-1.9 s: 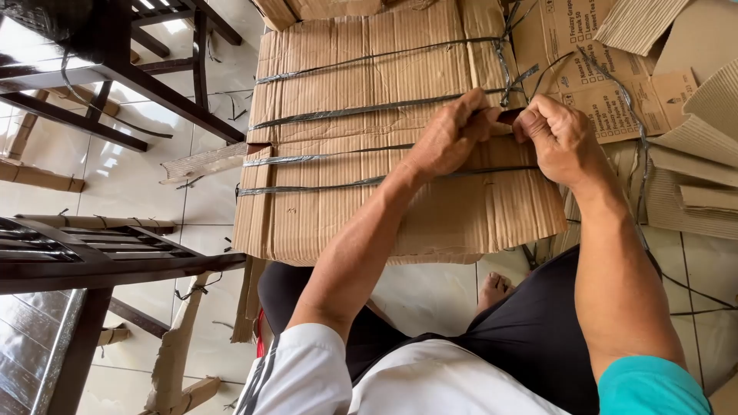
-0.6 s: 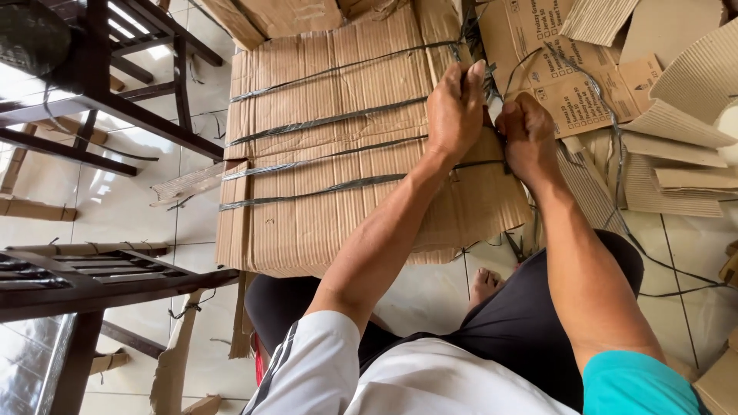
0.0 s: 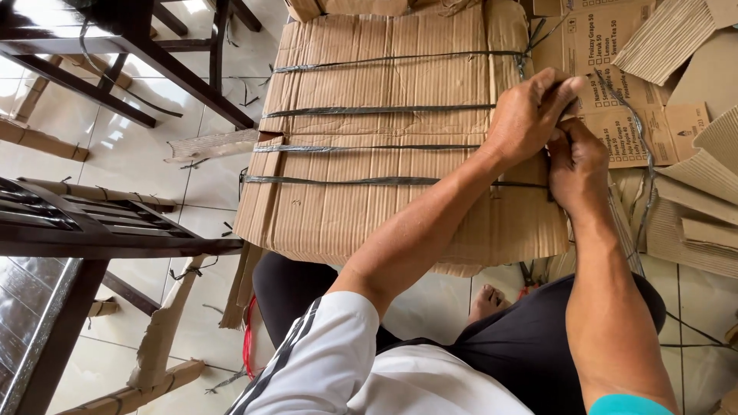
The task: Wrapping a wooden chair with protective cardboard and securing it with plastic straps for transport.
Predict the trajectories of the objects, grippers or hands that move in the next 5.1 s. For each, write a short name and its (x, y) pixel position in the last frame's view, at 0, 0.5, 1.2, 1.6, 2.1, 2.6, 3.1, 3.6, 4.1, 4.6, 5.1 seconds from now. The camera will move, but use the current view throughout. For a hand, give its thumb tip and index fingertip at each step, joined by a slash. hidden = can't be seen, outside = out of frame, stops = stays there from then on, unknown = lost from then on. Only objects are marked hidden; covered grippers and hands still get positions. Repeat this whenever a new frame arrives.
knotted black plastic strap: (381, 148) (379, 147) (380, 147) (382, 147) (386, 148) (385, 147) (386, 147) (386, 144) (386, 145) (372, 146) (403, 124)
left hand: (578, 88)/(573, 94) (555, 140)/(559, 127) (557, 139)/(555, 130) (557, 143)/(557, 142) (556, 128)/(551, 130) (543, 140)/(553, 100) (538, 132)/(542, 120) (533, 140)/(537, 130) (523, 138)/(530, 137) (492, 154)/(505, 117) (252, 168)/(261, 181)
right hand: (555, 137)/(545, 135) (572, 125)/(554, 137) (591, 127)/(574, 150) (595, 116)/(579, 124) (555, 135)/(565, 128) (552, 137)/(549, 126) (546, 139)/(543, 135) (554, 133)/(543, 137) (557, 143)/(554, 143) (599, 155)/(594, 142) (517, 245)/(527, 229)

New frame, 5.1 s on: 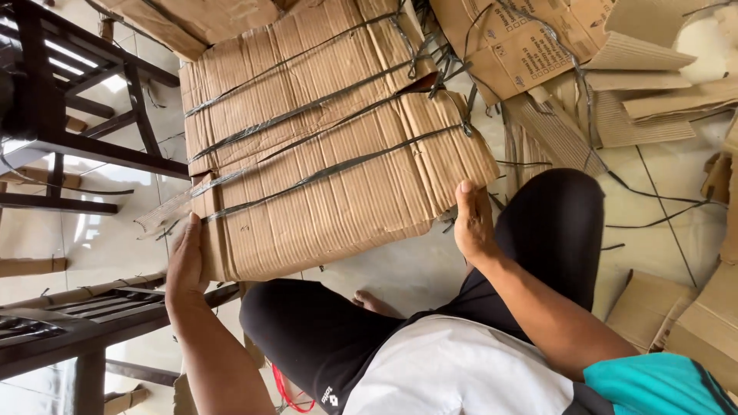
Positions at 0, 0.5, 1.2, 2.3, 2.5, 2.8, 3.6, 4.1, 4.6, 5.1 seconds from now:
wooden chair wrapped in cardboard: (329, 133) (337, 112) (329, 117) (301, 124) (295, 125) (279, 114) (287, 111) (283, 109) (283, 158) (283, 158)
short black plastic strap: hidden hidden hidden hidden hidden hidden (574, 172) (570, 146) (403, 253) (358, 162)
left hand: (195, 213)/(210, 221) (238, 211)/(246, 212) (299, 252)/(303, 236) (254, 205)/(269, 188) (267, 215)/(231, 218) (403, 196)/(377, 166) (407, 190)/(385, 162) (417, 196)/(407, 176) (384, 196)/(387, 170) (247, 206)/(249, 199)
right hand: (466, 188)/(473, 170) (492, 105)/(491, 109) outside (404, 77)/(418, 45) (415, 86)/(424, 55) (406, 139)/(411, 100) (553, 196)/(550, 197) (513, 176)/(506, 189) (427, 237)/(427, 239) (503, 146)/(500, 142)

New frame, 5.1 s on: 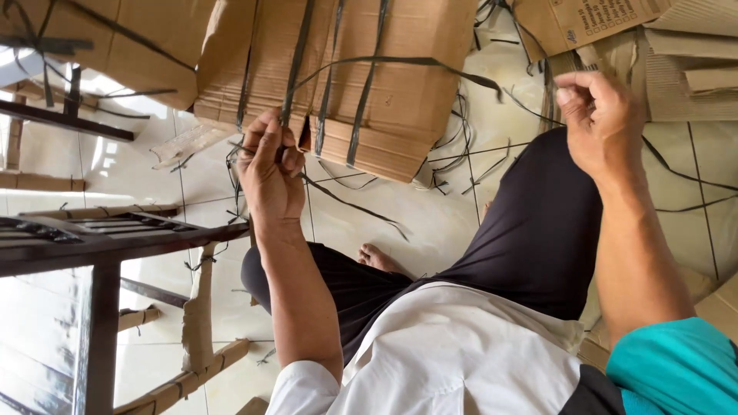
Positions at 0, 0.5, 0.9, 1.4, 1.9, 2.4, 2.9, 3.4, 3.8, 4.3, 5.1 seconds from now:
wooden chair wrapped in cardboard: (317, 75) (317, 75) (317, 75) (317, 75) (317, 75) (317, 75) (317, 75) (317, 75) (326, 36) (342, 18) (348, 8)
short black plastic strap: (415, 61) (358, 132) (324, 145) (349, 102) (350, 93) (355, 110) (404, 221) (442, 216) (451, 216) stops
left hand: (273, 124)/(277, 117) (312, 148)/(318, 141) (220, 138)/(215, 121) (193, 129)/(181, 125) (196, 123)/(184, 124) (188, 132)/(184, 128) (239, 166)/(195, 143) (367, 153)/(341, 121) (375, 138)/(372, 118) (376, 138)/(373, 116) (385, 122)/(378, 109)
right hand: (563, 87)/(560, 83) (345, 191)/(357, 96) (323, 200)/(323, 217) (397, 118)/(401, 138) (419, 92)/(412, 112) (428, 108)/(423, 126) (438, 195)/(441, 208) (505, 189)/(516, 199) (532, 180)/(533, 188) (606, 152)/(600, 163) (614, 127)/(645, 114)

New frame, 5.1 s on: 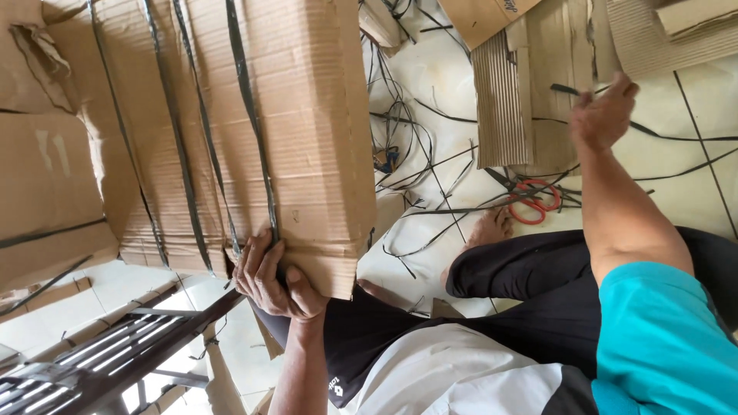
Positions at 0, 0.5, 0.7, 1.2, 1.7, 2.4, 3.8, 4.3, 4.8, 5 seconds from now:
wooden chair wrapped in cardboard: (208, 144) (206, 175) (202, 191) (202, 214) (196, 236) (180, 240) (180, 240) (201, 197) (197, 218) (208, 228)
long black plastic strap: (640, 127) (640, 127) (554, 103) (454, 120) (474, 163) outside (193, 270) (189, 270) (228, 269) (242, 231)
corrugated cardboard strip: (503, 104) (544, 88) (561, 76) (561, 76) (561, 76) (561, 76) hidden hidden hidden hidden
left hand: (289, 271)/(282, 246) (294, 283)/(287, 246) (294, 285)/(284, 248) (287, 288)/(280, 251) (284, 290)/(277, 261) (243, 357)/(233, 300) (116, 277)/(137, 247) (134, 231)/(150, 209) (167, 249)/(156, 237) (161, 258)/(164, 248)
right hand: (580, 97)/(613, 75) (522, 149)/(529, 130) (556, 125)/(574, 119) (489, 118)/(482, 113) (623, 54)/(641, 55) (366, 355)/(358, 351) (333, 233)/(362, 217) (323, 224)/(341, 216) (363, 235)/(365, 200) (411, 224)/(408, 197)

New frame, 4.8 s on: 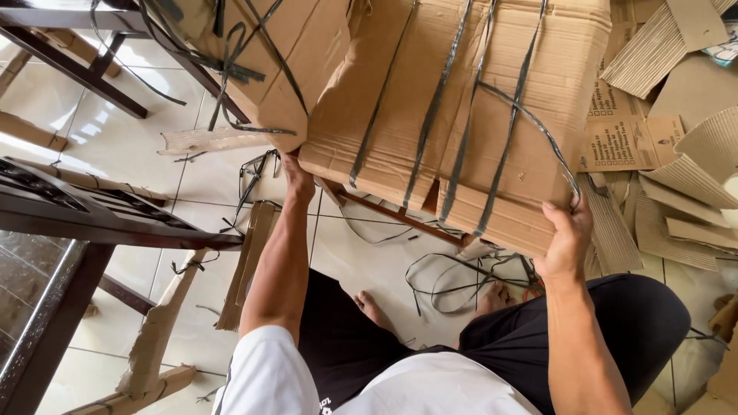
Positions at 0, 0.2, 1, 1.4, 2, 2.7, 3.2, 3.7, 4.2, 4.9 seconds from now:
wooden chair wrapped in cardboard: (444, 121) (461, 128) (512, 73) (509, 40) (507, 34) (489, 105) (479, 94) (463, 99) stops
long black plastic strap: (548, 138) (575, 123) outside hidden hidden (640, 61) (470, 64) (457, 41) (458, 49) (444, 34)
left hand: (304, 141)/(299, 129) (299, 143)/(303, 139) (335, 105)/(350, 124) (357, 82)/(357, 106) (366, 87)/(359, 101) (316, 125)/(337, 142) (317, 120)/(338, 137) stops
right hand: (539, 203)/(552, 183) (590, 208)/(597, 191) (713, 31)/(693, 24) outside unknown

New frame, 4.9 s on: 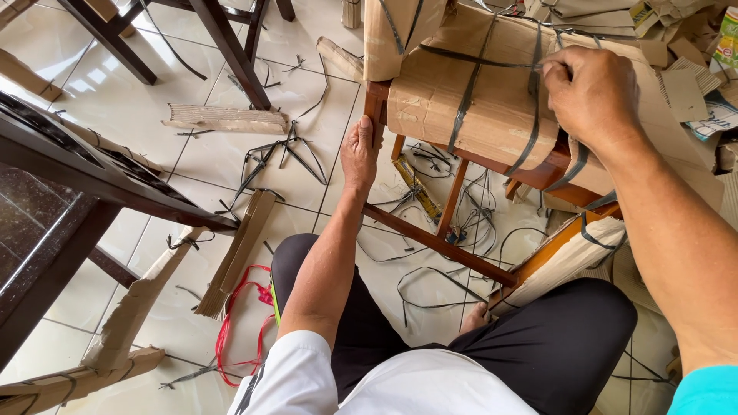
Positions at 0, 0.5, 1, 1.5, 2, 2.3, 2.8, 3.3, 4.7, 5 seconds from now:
wooden chair wrapped in cardboard: (513, 127) (511, 133) (477, 126) (468, 130) (467, 136) stops
long black plastic strap: (502, 65) (457, 61) (462, 40) (437, 43) (437, 49) (436, 51) (355, 63) (419, 73) (501, 84) (502, 88)
left hand: (362, 118)/(373, 142) (363, 122)/(374, 143) (362, 126)/(379, 141) (357, 125)/(373, 145) (342, 111)/(355, 110) (333, 87)/(333, 77) (314, 70)/(322, 67) (278, 157)/(286, 156) (326, 213)/(325, 214) (326, 202)/(327, 204)
right hand: (552, 65)/(541, 69) (490, 62)/(485, 63) (506, 41)/(487, 36) (460, 37)/(444, 40) (453, 43)/(442, 45) (452, 46)/(441, 49) (441, 58)/(433, 54) (452, 94)/(442, 75) unknown

